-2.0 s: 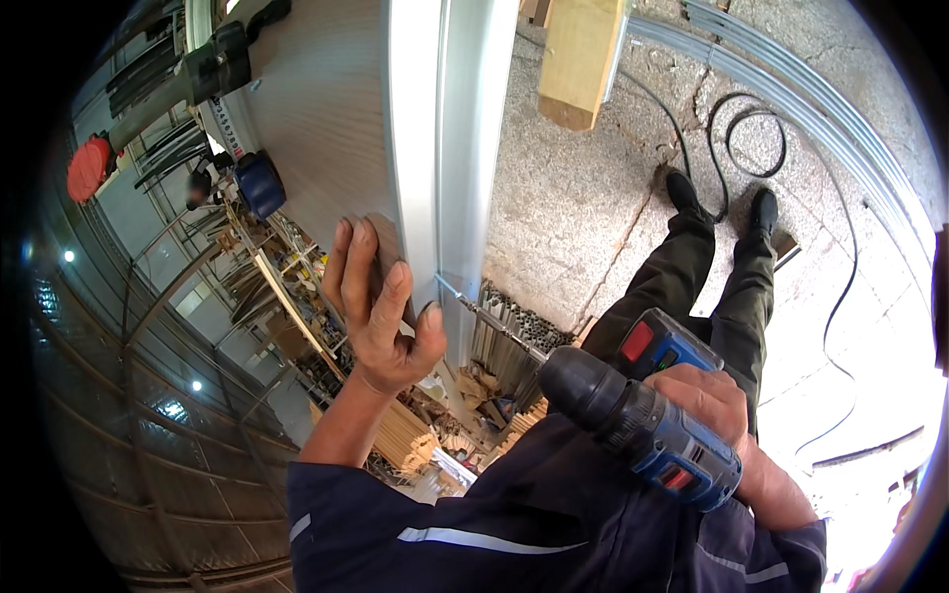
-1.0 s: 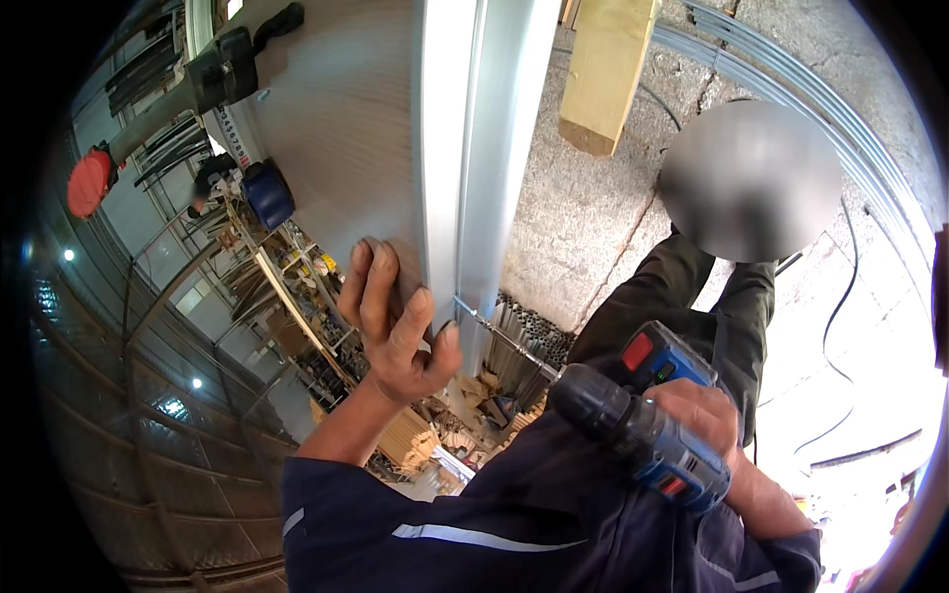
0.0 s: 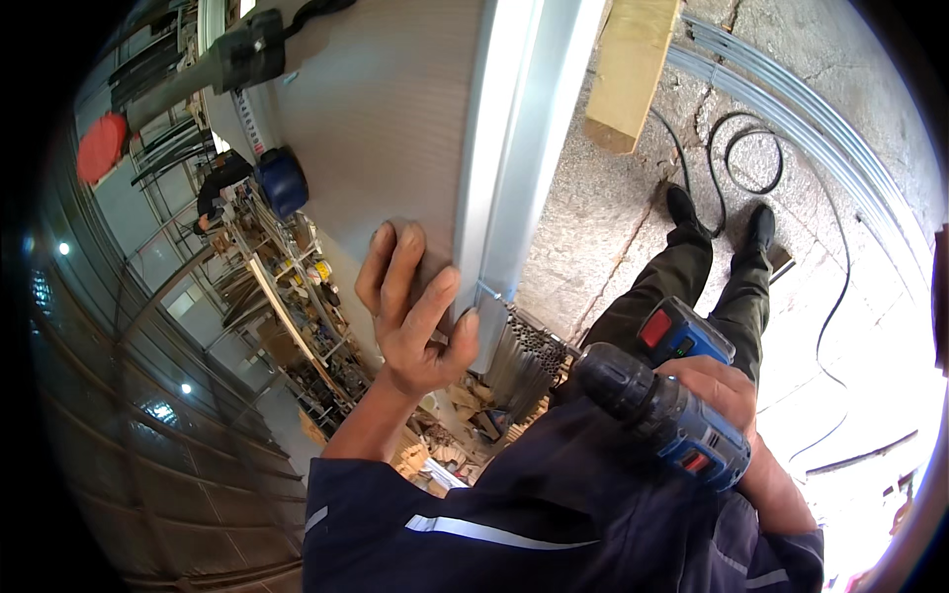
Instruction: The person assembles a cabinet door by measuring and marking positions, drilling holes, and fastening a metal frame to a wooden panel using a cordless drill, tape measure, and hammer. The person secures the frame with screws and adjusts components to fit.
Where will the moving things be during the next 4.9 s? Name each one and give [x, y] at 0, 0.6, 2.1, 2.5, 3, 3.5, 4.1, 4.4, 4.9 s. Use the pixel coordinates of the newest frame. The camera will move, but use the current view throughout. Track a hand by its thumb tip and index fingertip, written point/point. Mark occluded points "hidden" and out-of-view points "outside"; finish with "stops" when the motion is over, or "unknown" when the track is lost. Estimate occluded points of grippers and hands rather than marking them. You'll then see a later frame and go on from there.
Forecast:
blue cordless drill: [675, 415] [696, 388] [718, 385] [698, 396] [694, 409] [702, 504] [122, 344] [127, 277] [120, 278]
blue and yellow tape measure: [282, 181] [282, 181] [282, 181] [282, 181] [279, 165] [297, 235] [471, 420] [491, 446] [514, 408]
left hand: [464, 314]/[446, 262] [414, 306]/[382, 270] [437, 343]/[430, 306] [422, 324]/[433, 303] [295, 156]/[259, 159] [260, 235]/[285, 187] [435, 384]/[453, 378] [460, 417]/[491, 410] [510, 425]/[528, 409]
right hand: [661, 431]/[665, 378] [687, 401]/[691, 369] [726, 388]/[740, 342] [719, 391]/[731, 343] [709, 399]/[728, 342] [729, 474]/[764, 412] [195, 202]/[154, 157] [207, 145]/[214, 55] [522, 409]/[542, 398]

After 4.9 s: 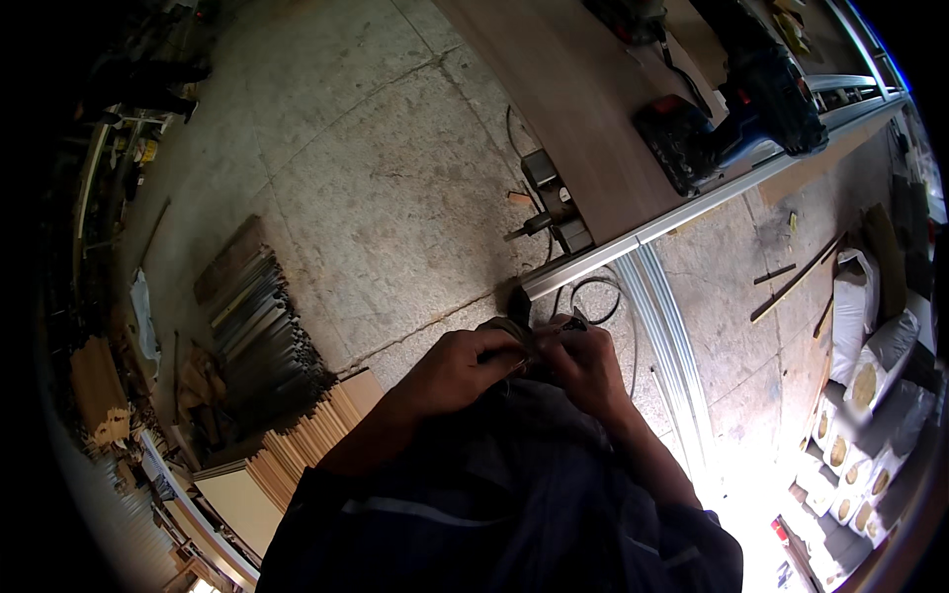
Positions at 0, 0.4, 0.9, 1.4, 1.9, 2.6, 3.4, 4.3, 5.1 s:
blue and yellow tape measure: [504, 351] [392, 385] [411, 377] [412, 382] [417, 382] [468, 370] [626, 417] [684, 403] [628, 385]
left hand: [519, 359]/[525, 353] [415, 337]/[419, 337] [441, 325]/[441, 329] [447, 328]/[447, 328] [446, 328]/[445, 331] [496, 320]/[507, 345] [660, 367]/[654, 386] [718, 375]/[702, 382] [639, 316]/[641, 340]
right hand: [538, 345]/[537, 348] [554, 311]/[543, 310] [602, 318]/[593, 314] [608, 312]/[600, 307] [606, 314]/[598, 307] [611, 328]/[605, 318] [681, 383]/[674, 366] [709, 386]/[700, 374] [710, 344]/[701, 333]

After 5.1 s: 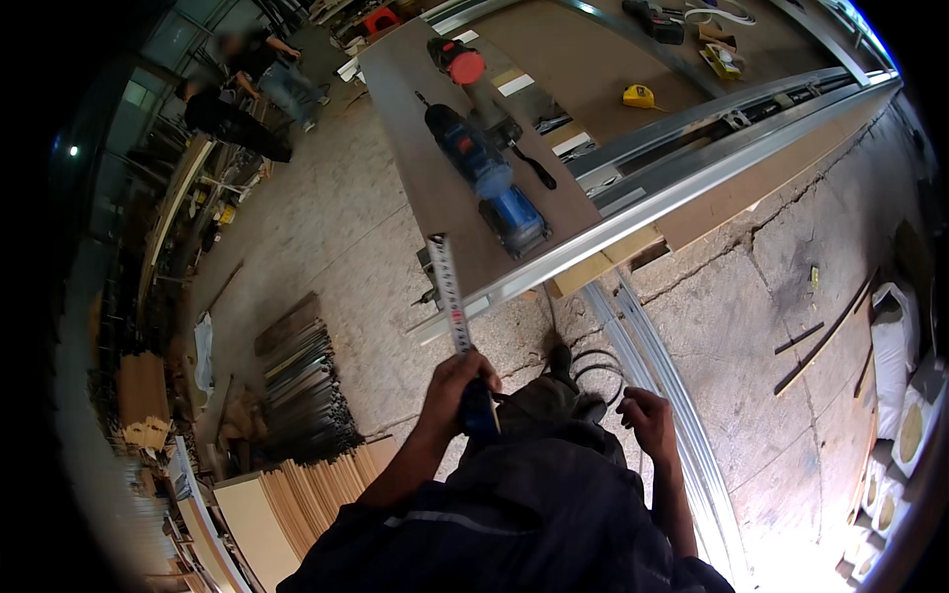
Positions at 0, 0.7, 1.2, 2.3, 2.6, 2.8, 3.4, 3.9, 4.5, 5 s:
blue cordless drill: [489, 178] [475, 166] [478, 189] [849, 126] [876, 137] [888, 128] hidden hidden hidden hidden
blue and yellow tape measure: [477, 411] [472, 294] [487, 279] [841, 173] hidden hidden hidden hidden hidden hidden
red and black cordless drill: [472, 82] [472, 82] [472, 86] [849, 330] [861, 302] [846, 336] [884, 274] [906, 223] [920, 202] [921, 184]
left hand: [471, 352]/[488, 376] [491, 271]/[480, 232] [512, 265]/[494, 215] [829, 153]/[818, 130] [867, 169]/[863, 160] [883, 158]/[882, 152] [901, 132]/[899, 126] unknown
right hand: [625, 402]/[622, 393] [520, 151]/[528, 121] [467, 110]/[475, 91] [834, 333]/[838, 327] [850, 307]/[852, 301] [833, 337]/[834, 339] [878, 270]/[877, 278] [901, 221]/[904, 228] [915, 198]/[916, 204] [917, 182]/[919, 185]

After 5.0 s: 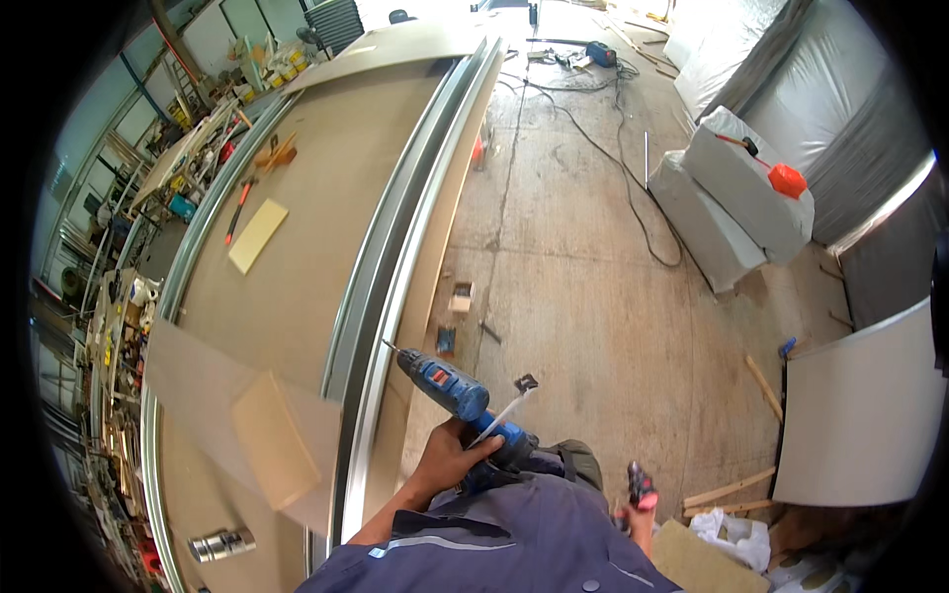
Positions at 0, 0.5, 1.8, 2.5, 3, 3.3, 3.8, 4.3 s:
blue cordless drill: [466, 400] [450, 142] [398, 77] stops
blue and yellow tape measure: hidden [476, 188] [419, 116] [498, 33] [514, 40] [506, 44] [491, 38] [491, 38]
red and black cordless drill: [639, 492] [670, 373] [509, 38] [478, 41] stops
long aluminum profile strip: [403, 282] [403, 282] [403, 282] [403, 282] [403, 282] [403, 282] [484, 75] [482, 70]
left hand: [498, 444]/[492, 422] [480, 171]/[466, 176] [396, 106]/[390, 117] [477, 38]/[484, 44] [502, 30]/[496, 31] [502, 61]/[500, 69] [488, 79]/[487, 84] [485, 77]/[484, 84]
right hand: [622, 507]/[630, 503] [656, 371]/[660, 366] [514, 42]/[504, 35] [500, 35]/[488, 43] [510, 42]/[502, 49] [498, 43]/[499, 48] [509, 57]/[497, 58] [502, 58]/[499, 61]

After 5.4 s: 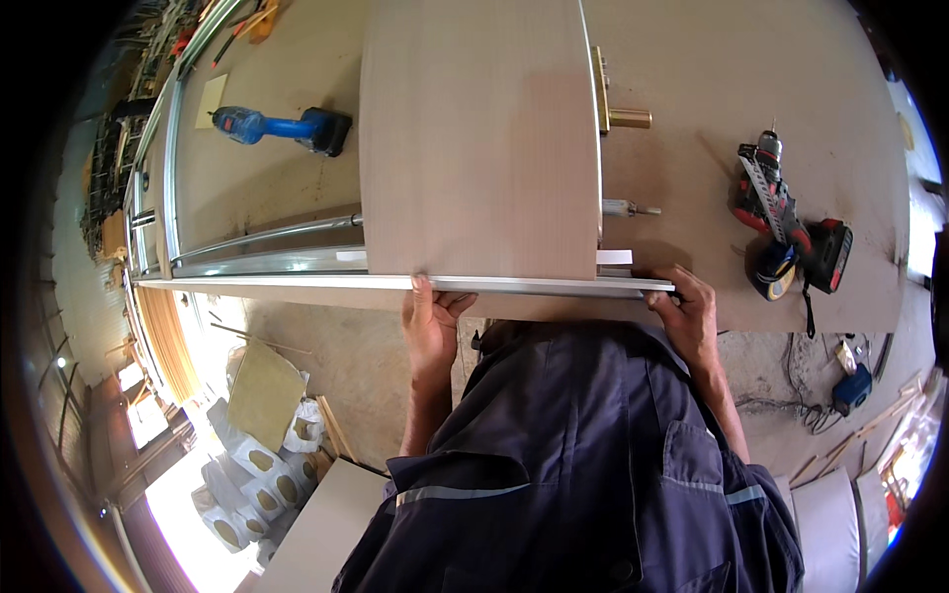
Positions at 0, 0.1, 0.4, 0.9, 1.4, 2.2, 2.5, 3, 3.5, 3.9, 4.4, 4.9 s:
blue and yellow tape measure: [774, 268] [774, 268] [774, 268] [774, 268] [774, 268] [763, 302] [754, 332] [755, 321] [755, 325] [749, 327] [785, 334] [773, 317]
long aluminum profile strip: [393, 282] [399, 280] [450, 272] [435, 260] [479, 280] [469, 288] stops
left hand: [408, 278]/[440, 265] [419, 278]/[451, 278] [469, 300]/[435, 257] [492, 289]/[466, 226] [497, 280]/[461, 226] [500, 279]/[461, 223] [497, 280]/[457, 225] [501, 282]/[465, 225] stops
right hand: [648, 297]/[649, 276] [647, 299]/[649, 275] [641, 299]/[645, 274] [640, 304]/[645, 278] [800, 275]/[802, 261] [761, 271]/[761, 274] [736, 297]/[737, 285] [730, 288]/[731, 278] [731, 293]/[730, 283] [722, 295]/[723, 285] [754, 303]/[763, 304] [732, 287]/[739, 286]

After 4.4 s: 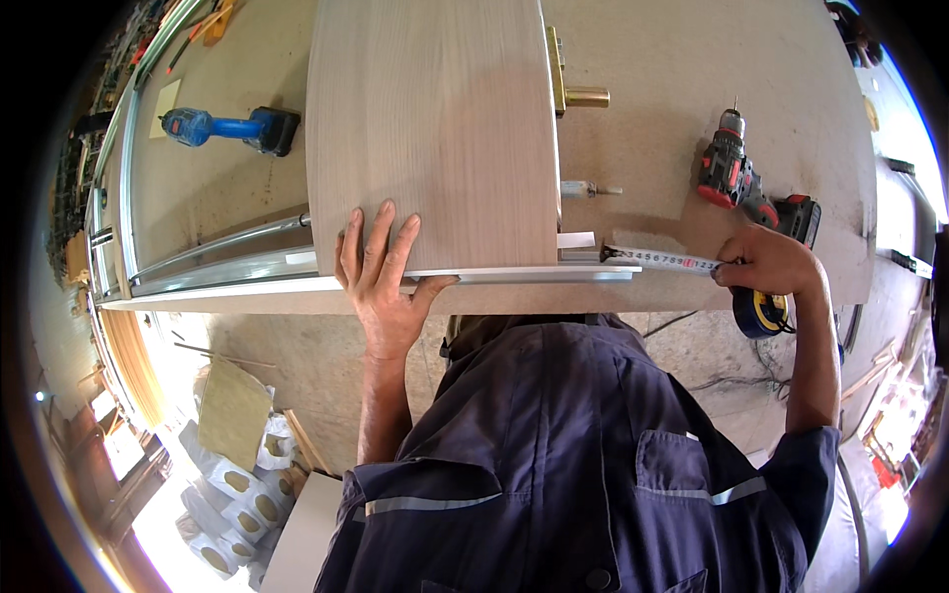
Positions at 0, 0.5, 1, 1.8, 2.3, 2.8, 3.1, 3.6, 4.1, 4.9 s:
blue and yellow tape measure: [761, 310] [747, 293] [727, 291] [730, 296] [728, 300] [737, 297] [740, 300] [735, 314] [713, 278] [729, 177]
long aluminum profile strip: [415, 277] [417, 279] [418, 276] [416, 278] [412, 282] [419, 286] [415, 287] [412, 288] [314, 283] [308, 289]
left hand: [460, 280]/[417, 219] [459, 281]/[417, 221] [457, 279]/[415, 220] [449, 275]/[408, 221] [443, 280]/[402, 226] [448, 289]/[404, 231] [443, 290]/[400, 233] [437, 292]/[396, 237] [457, 284]/[418, 234] [464, 282]/[431, 220]
right hand: [725, 281]/[733, 282] [701, 267]/[708, 265] [687, 265]/[691, 260] [685, 269]/[694, 265] [683, 273]/[693, 268] [690, 274]/[698, 277] [690, 282]/[699, 282] [686, 288]/[694, 289] [708, 234]/[709, 238] [743, 143]/[743, 129]

